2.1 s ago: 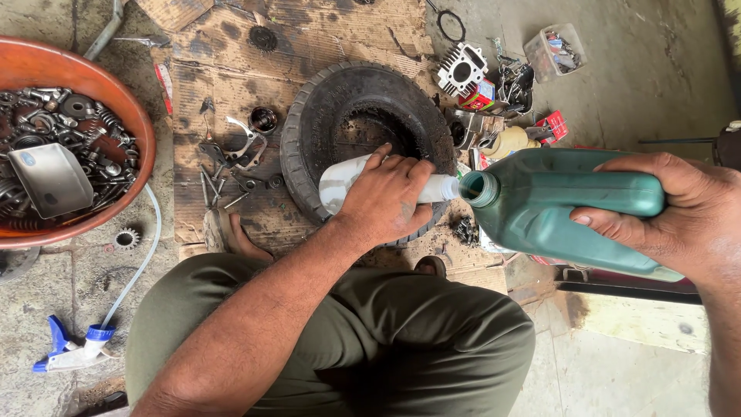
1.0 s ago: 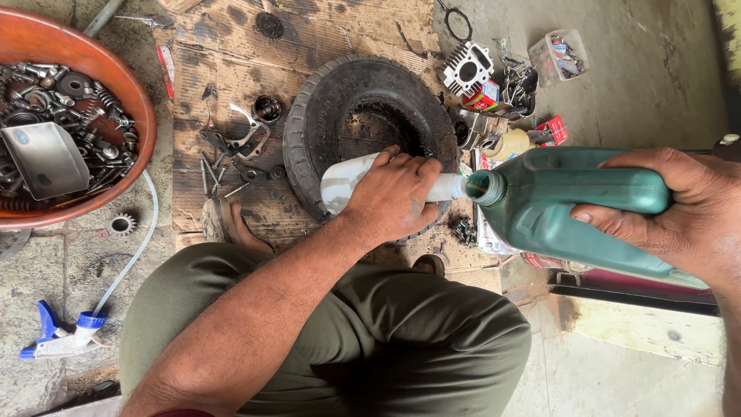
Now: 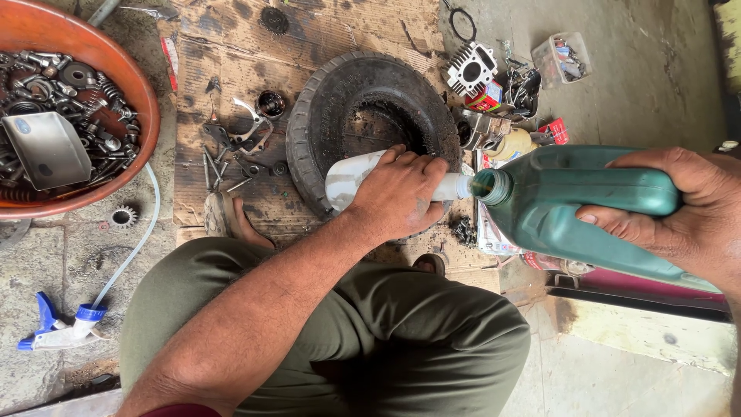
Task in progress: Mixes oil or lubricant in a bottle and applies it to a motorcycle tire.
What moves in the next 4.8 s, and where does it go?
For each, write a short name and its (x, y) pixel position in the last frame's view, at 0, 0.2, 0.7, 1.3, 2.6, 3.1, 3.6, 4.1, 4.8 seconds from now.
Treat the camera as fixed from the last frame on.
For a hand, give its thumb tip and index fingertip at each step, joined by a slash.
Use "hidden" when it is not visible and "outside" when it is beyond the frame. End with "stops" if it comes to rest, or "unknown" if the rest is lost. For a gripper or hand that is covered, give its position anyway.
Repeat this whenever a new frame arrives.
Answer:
green plastic oil jug: (585, 208) (586, 209) (590, 206) (597, 205) (606, 204) (607, 202) (608, 204) (610, 203) (615, 202)
right hand: (591, 211)/(614, 175) (590, 212)/(613, 175) (598, 212)/(618, 173) (608, 213)/(624, 169) (611, 217)/(627, 175) (609, 218)/(630, 175) (609, 220)/(631, 171) (613, 219)/(638, 168) (618, 220)/(646, 172)

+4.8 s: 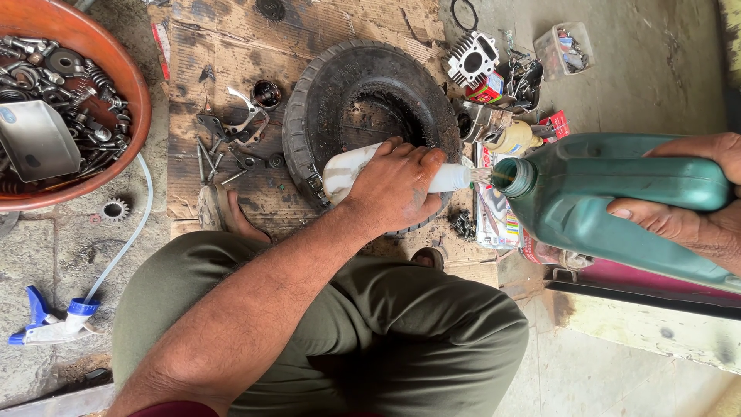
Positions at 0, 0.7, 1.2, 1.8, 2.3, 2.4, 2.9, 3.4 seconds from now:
right hand: (617, 219)/(645, 171) (621, 220)/(644, 178) (623, 223)/(640, 182) (628, 223)/(643, 182) (633, 222)/(645, 179) (630, 222)/(645, 179) (632, 223)/(652, 178) (625, 220)/(644, 179)

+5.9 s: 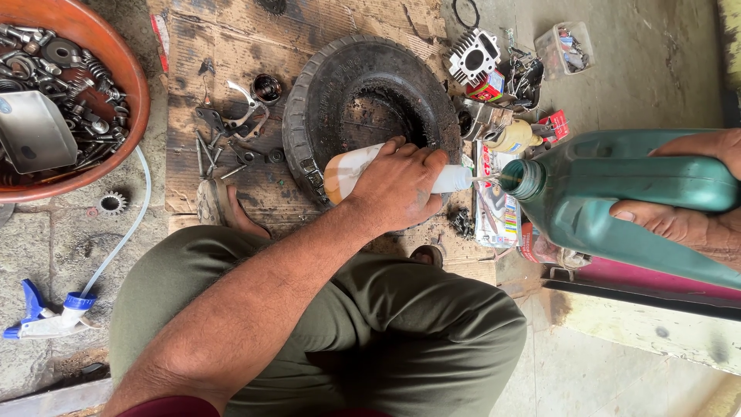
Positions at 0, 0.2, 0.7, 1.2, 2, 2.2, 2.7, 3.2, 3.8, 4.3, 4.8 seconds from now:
green plastic oil jug: (618, 199) (615, 198) (612, 195) (601, 193) (591, 190) (589, 190) (585, 187) (600, 221) (565, 356) stops
translucent white plastic bottle: (388, 176) (386, 177) (387, 177) (387, 178) (388, 180) (387, 181) (389, 184) (402, 188) (372, 185) (371, 183) (378, 187)
small green jug cap: hidden hidden hidden hidden hidden hidden hidden hidden (452, 362) (452, 362) (586, 343)
left hand: (431, 198)/(435, 163) (430, 198)/(434, 163) (429, 198)/(432, 165) (431, 201)/(434, 164) (430, 201)/(434, 165) (430, 202)/(435, 167) (433, 206)/(436, 172) (435, 209)/(437, 175) (382, 185)/(376, 165) (378, 177)/(372, 158) (386, 185)/(385, 159)
right hand: (687, 192)/(663, 183) (624, 215)/(618, 192) (627, 202)/(612, 194) (599, 213)/(607, 171) (553, 209)/(574, 164) (551, 213)/(571, 164) (526, 217)/(551, 168) (598, 229)/(625, 186) (597, 379)/(596, 378) (488, 369)/(500, 378) (567, 334)/(595, 330)

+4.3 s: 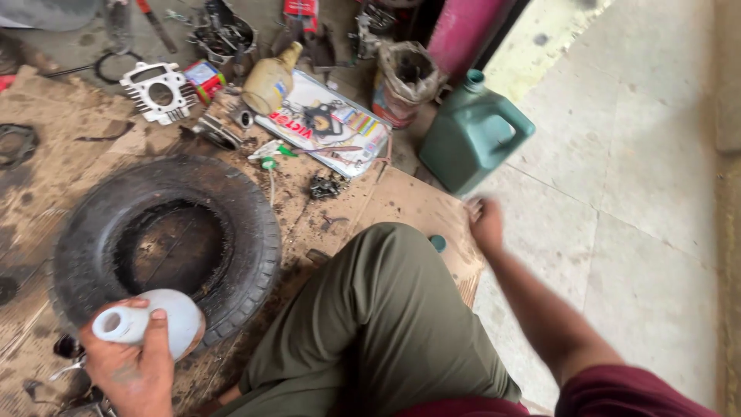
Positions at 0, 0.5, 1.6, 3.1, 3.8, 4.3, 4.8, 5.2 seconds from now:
translucent white plastic bottle: (156, 323) (153, 329) (153, 329) (159, 299) (182, 279) (150, 300) (152, 305) (154, 310)
small green jug cap: (437, 243) (471, 123) (482, 82) hidden hidden hidden hidden (484, 83)
left hand: (156, 312)/(126, 318) (158, 317)/(122, 315) (159, 318)/(126, 312) (196, 271)/(149, 248) (226, 249)/(174, 231) (175, 272)/(147, 261) (177, 292)/(123, 291) (191, 281)/(148, 272)
right hand: (466, 207)/(482, 199) (461, 128)/(469, 100) (466, 89)/(482, 68) unknown

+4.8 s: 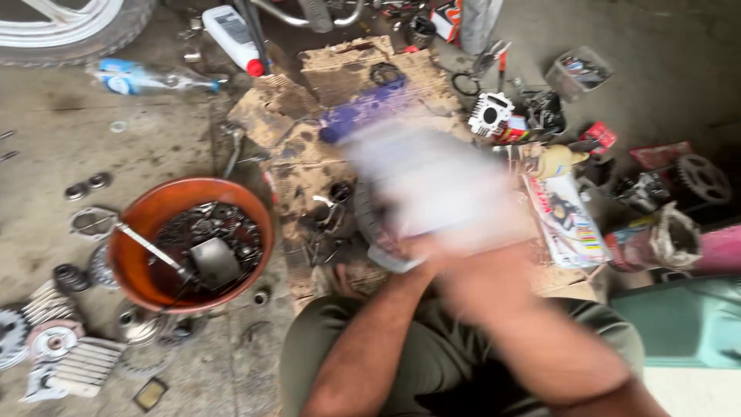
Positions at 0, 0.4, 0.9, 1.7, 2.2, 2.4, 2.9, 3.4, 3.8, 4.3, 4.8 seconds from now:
translucent white plastic bottle: (440, 213) (442, 216) (439, 221) (450, 217) (434, 257) (409, 260) (440, 249) (441, 248) (458, 238) (464, 246) (462, 250)
blue and white spray head with tube: (417, 162) outside outside (526, 127) (447, 206) (455, 202) (449, 187) (467, 190) (477, 193) (480, 195) (481, 201)
left hand: (474, 218)/(458, 192) (475, 220)/(463, 195) (471, 225)/(462, 200) (472, 223)/(462, 199) (440, 244)/(446, 212) (406, 253)/(412, 229) (443, 236)/(437, 224) (451, 238)/(428, 211) (465, 227)/(446, 208) (467, 232)/(453, 211) (467, 234)/(451, 213)
right hand: (417, 237)/(418, 210) outside (664, 47)/(650, 24) (515, 164)/(501, 144) (448, 236)/(440, 208) (445, 240)/(447, 211) (441, 220)/(442, 203) (456, 220)/(445, 205) (457, 219)/(462, 202) (465, 227)/(470, 203) (463, 232)/(476, 207)

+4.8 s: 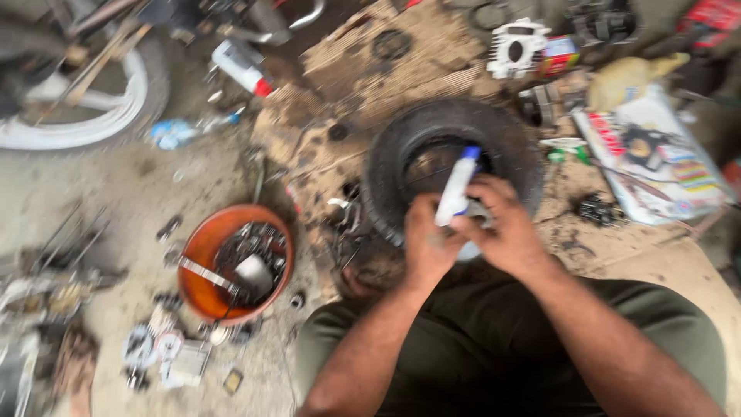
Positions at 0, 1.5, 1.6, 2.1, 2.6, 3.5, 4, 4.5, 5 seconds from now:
translucent white plastic bottle: (463, 241) (451, 251) (452, 248) (484, 235) hidden hidden hidden (515, 196) (519, 204)
blue and white spray head with tube: (457, 189) (462, 173) (470, 172) (526, 163) hidden hidden hidden (525, 131) (571, 141)
left hand: (467, 221)/(444, 201) (474, 235)/(451, 197) (476, 239)/(450, 194) (429, 215)/(401, 184) (356, 187)/(355, 180) (398, 182)/(391, 178) (224, 214)/(244, 201) outside (108, 359)/(136, 308)
right hand: (454, 224)/(464, 192) (465, 206)/(460, 190) (465, 207)/(458, 193) (520, 169)/(520, 178) unknown

